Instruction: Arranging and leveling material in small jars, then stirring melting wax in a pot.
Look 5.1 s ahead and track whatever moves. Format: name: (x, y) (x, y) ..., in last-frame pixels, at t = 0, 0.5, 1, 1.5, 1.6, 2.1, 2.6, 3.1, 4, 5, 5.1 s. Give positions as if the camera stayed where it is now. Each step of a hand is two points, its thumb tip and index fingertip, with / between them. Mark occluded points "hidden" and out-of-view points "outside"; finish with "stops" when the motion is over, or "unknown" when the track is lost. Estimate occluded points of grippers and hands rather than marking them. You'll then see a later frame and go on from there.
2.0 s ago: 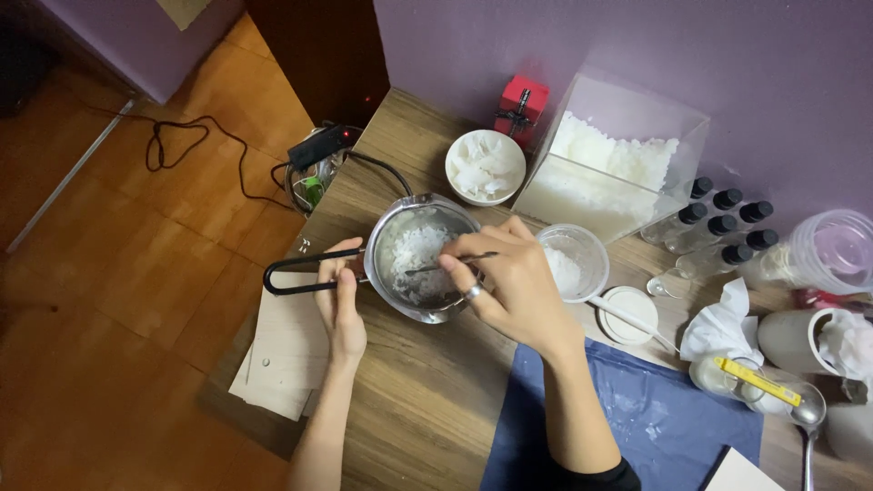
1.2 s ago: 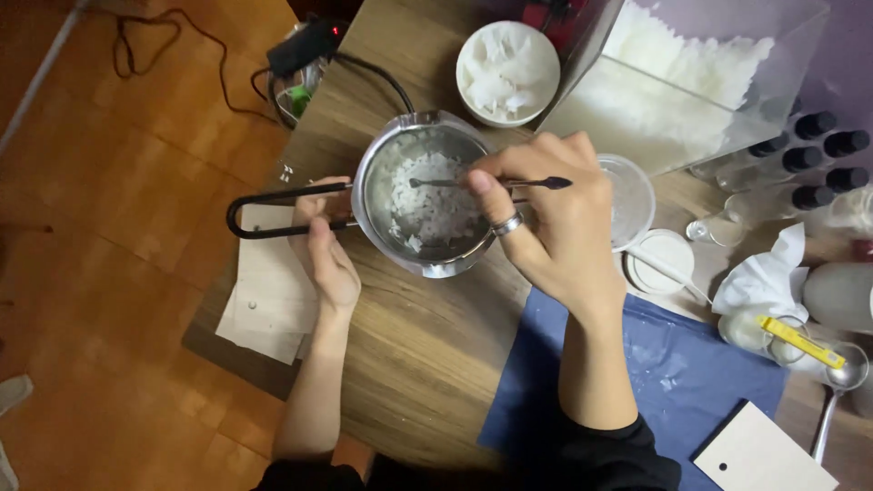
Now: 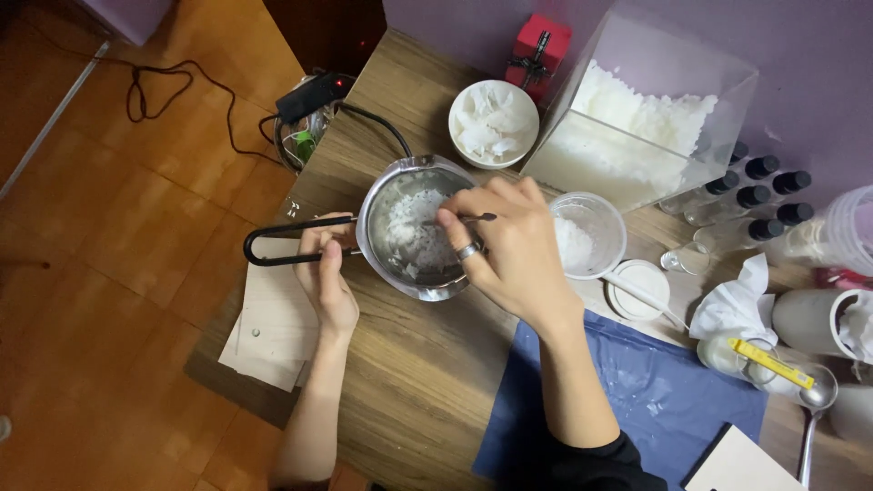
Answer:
thin metal stirring spatula: (454, 221) (447, 241) (455, 213) (465, 217) (487, 211) (481, 206) (457, 222) (480, 212) (444, 220) (446, 214) (450, 215)
right hand: (440, 213)/(446, 225) (430, 238)/(435, 248) (443, 209)/(445, 218) (457, 207)/(458, 221) (473, 197)/(475, 214) (471, 194)/(475, 215) (450, 216)/(447, 226) (462, 209)/(457, 214) (432, 216)/(434, 224) (437, 211)/(442, 219) (442, 211)/(443, 221)

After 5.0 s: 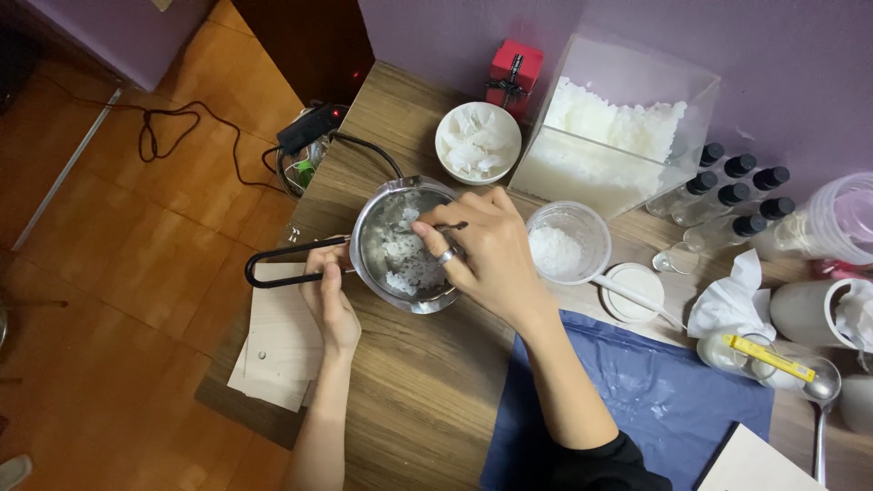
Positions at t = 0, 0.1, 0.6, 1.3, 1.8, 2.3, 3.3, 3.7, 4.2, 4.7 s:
thin metal stirring spatula: (427, 228) (431, 229) (423, 236) (474, 213) (449, 218) (462, 218) (476, 207) (480, 203) stops
right hand: (417, 225)/(424, 232) (421, 225)/(425, 234) (411, 232)/(418, 241) (454, 203)/(455, 212) (435, 215)/(439, 219) (447, 212)/(456, 225) (457, 197)/(461, 214) (466, 199)/(470, 213) (470, 198)/(471, 213) (462, 200)/(468, 209)

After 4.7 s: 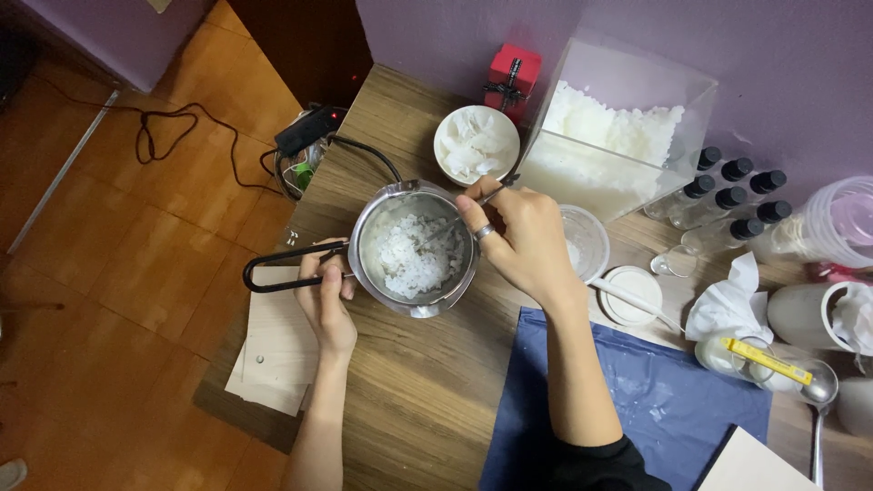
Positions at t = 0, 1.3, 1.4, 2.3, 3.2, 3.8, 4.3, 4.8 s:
thin metal stirring spatula: (479, 203) (460, 230) (462, 231) (451, 218) (461, 217) (429, 241) (437, 235) (435, 236)
right hand: (461, 203)/(466, 212) (448, 227)/(448, 232) (447, 231)/(445, 233) (446, 219)/(442, 220) (453, 211)/(452, 217) (423, 240)/(420, 244) stops

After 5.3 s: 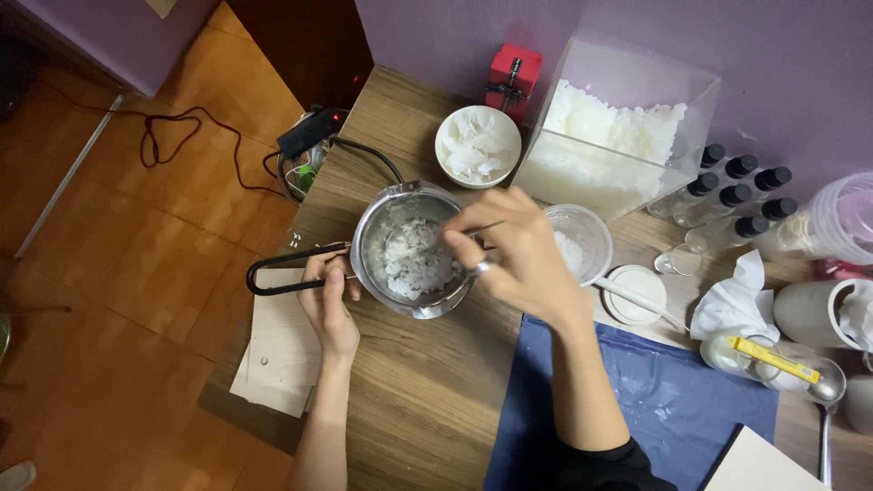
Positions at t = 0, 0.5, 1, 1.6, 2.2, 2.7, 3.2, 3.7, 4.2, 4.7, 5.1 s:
thin metal stirring spatula: (462, 233) (453, 250) (471, 241) (488, 257) (477, 254) (479, 250) (495, 244) (477, 252) (450, 236) (448, 235) (468, 238)
left hand: (335, 270)/(347, 252) (334, 271)/(346, 253) (336, 269)/(347, 253) (360, 286)/(366, 296) (357, 285)/(362, 297) (355, 284)/(363, 295) (355, 282)/(362, 293) (338, 271)/(352, 261) (338, 269)/(352, 255) stops
right hand: (443, 237)/(445, 241) (443, 241)/(449, 246) (466, 236)/(468, 247) (481, 253)/(481, 257) (466, 254)/(472, 260) (474, 252)/(477, 259) (487, 246)/(484, 255) (461, 256)/(458, 257) (436, 232)/(435, 234) (436, 234)/(434, 233) (453, 234)/(462, 243)

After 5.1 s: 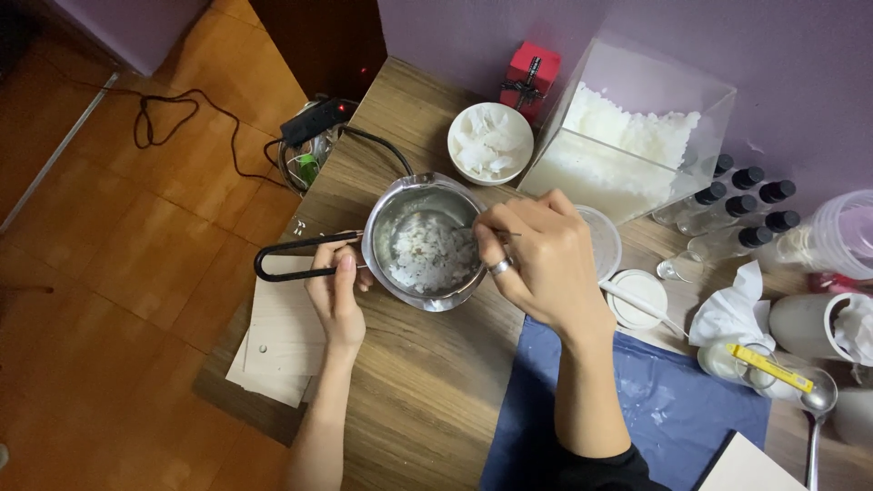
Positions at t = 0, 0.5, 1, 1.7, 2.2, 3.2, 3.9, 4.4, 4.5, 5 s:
thin metal stirring spatula: (487, 232) (449, 252) (445, 252) (463, 222) (476, 226) (480, 242) (450, 236) (491, 227) (488, 235) (478, 267)
right hand: (473, 227)/(479, 237) (438, 252)/(447, 261) (441, 238)/(449, 261) (454, 218)/(450, 225) (468, 220)/(463, 229) (480, 238)/(490, 255) (444, 239)/(445, 239) (485, 222)/(493, 235) (486, 228)/(488, 242) (468, 261)/(481, 279)

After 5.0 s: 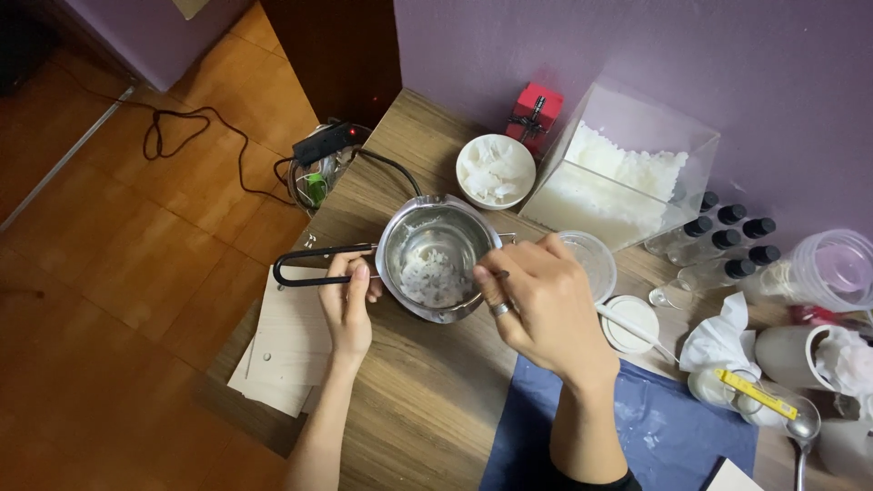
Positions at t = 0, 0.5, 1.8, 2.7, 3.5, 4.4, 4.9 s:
thin metal stirring spatula: (488, 277) (444, 291) (471, 233) (476, 267) (433, 269) (494, 240) (481, 269)
right hand: (480, 270)/(490, 289) (434, 294)/(445, 306) (464, 234)/(459, 236) (473, 263)/(478, 274) (426, 268)/(439, 275) (491, 234)/(491, 245) (480, 265)/(483, 275)

